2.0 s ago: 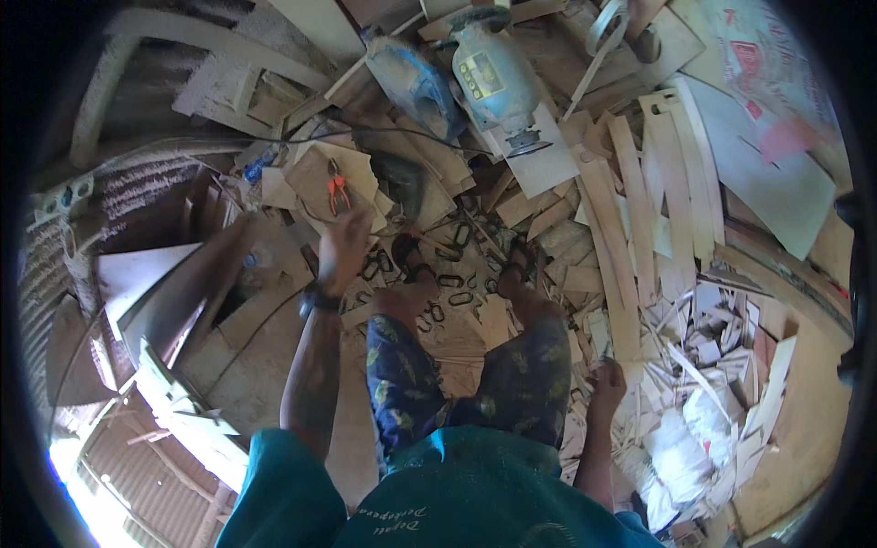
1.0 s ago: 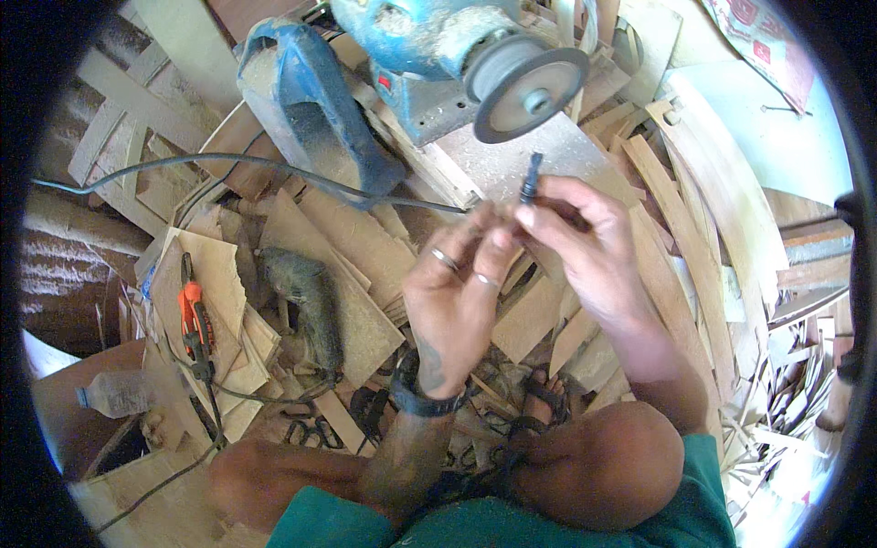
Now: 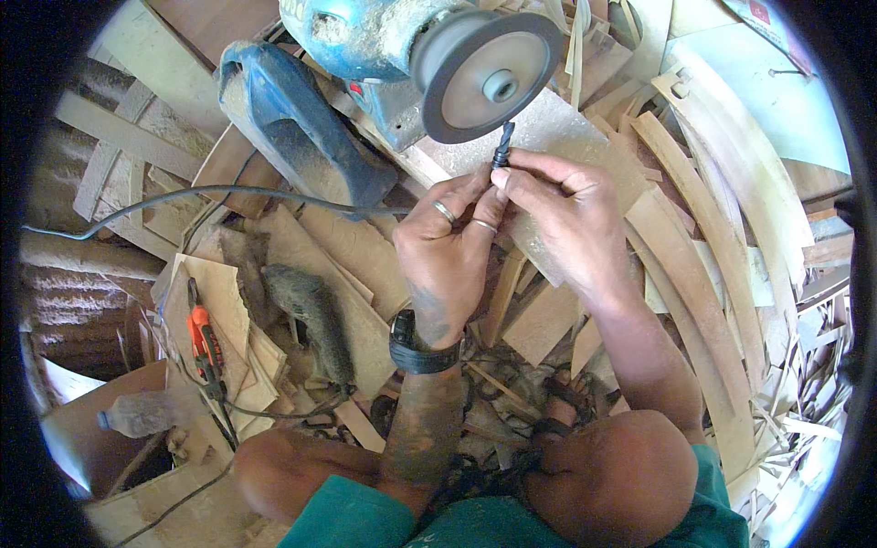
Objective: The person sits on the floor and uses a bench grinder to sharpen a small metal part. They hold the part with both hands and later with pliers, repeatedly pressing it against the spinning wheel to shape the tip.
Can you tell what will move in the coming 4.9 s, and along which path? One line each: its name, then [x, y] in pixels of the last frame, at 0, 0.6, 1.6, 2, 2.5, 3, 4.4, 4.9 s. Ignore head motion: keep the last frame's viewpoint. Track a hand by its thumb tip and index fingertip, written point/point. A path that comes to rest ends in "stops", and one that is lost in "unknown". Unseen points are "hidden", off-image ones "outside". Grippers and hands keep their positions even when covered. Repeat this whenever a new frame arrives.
small dark metal drill bit: [503, 148] [501, 146] [507, 141] [509, 140] [509, 139] [510, 138] stops
left hand: [492, 196]/[485, 170] [495, 182]/[484, 164] [500, 183]/[487, 170] [502, 184]/[489, 170] [498, 179]/[490, 169] [505, 181]/[492, 170] [504, 170]/[492, 162] [505, 173]/[493, 164]
right hand: [501, 176]/[498, 162] [504, 161]/[498, 155] [510, 159]/[502, 154] [511, 157]/[504, 156] [512, 157]/[506, 155] [514, 157]/[509, 153] [511, 149]/[503, 145] [512, 149]/[504, 146]

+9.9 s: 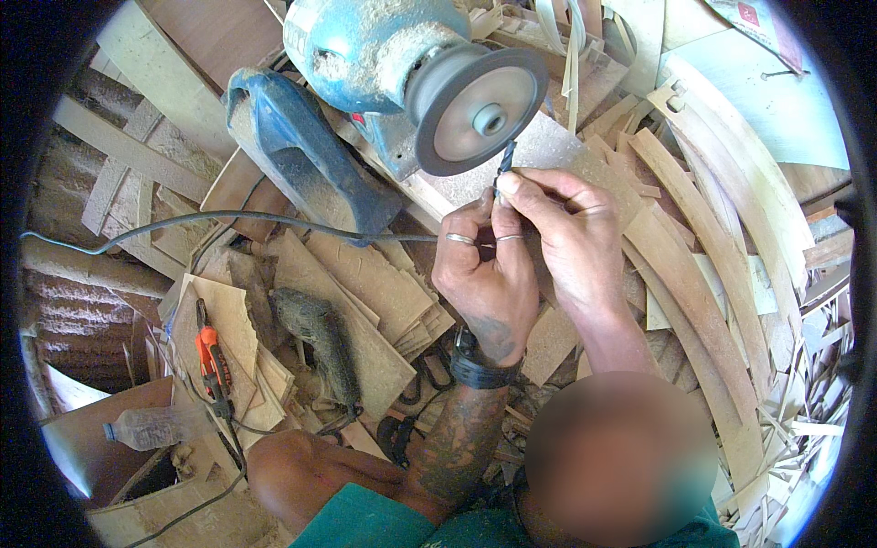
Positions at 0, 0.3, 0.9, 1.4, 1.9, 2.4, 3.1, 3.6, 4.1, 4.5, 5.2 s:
left hand: [501, 200]/[497, 203] [501, 200]/[497, 203] [502, 200]/[496, 203] [502, 213]/[498, 207] [489, 209]/[501, 209] [487, 203]/[498, 203] [488, 202]/[489, 191] stops

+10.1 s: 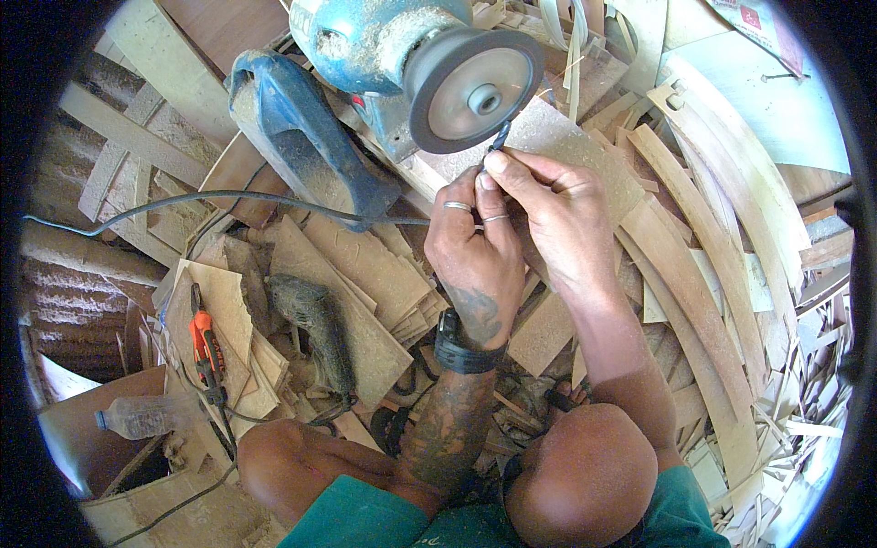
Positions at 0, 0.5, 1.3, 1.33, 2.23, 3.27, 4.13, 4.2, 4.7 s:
left hand: [487, 175]/[480, 165] [486, 178]/[482, 172] [487, 182]/[484, 177] [486, 182]/[484, 176] [481, 188]/[506, 201] [486, 180]/[502, 189] [482, 174]/[495, 178] stops
right hand: [495, 157]/[484, 156] [494, 162]/[483, 159] [493, 164]/[483, 159] [493, 164]/[483, 159] [497, 175]/[478, 176] [499, 167]/[484, 172] [497, 159]/[482, 166] stops

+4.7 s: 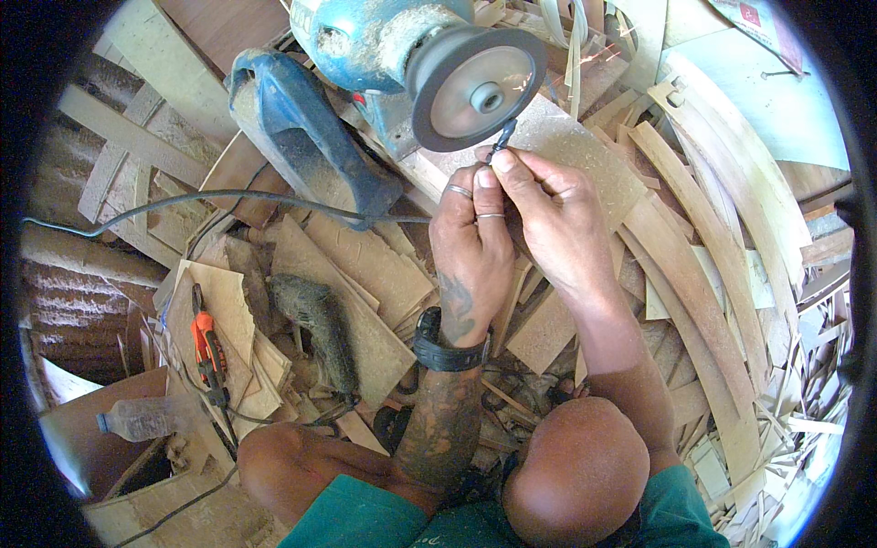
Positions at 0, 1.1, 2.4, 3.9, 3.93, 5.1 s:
right hand: [501, 153]/[484, 165] [496, 153]/[480, 166] [523, 157]/[503, 163] [501, 179]/[518, 157] [499, 179]/[516, 158] [481, 191]/[501, 159]

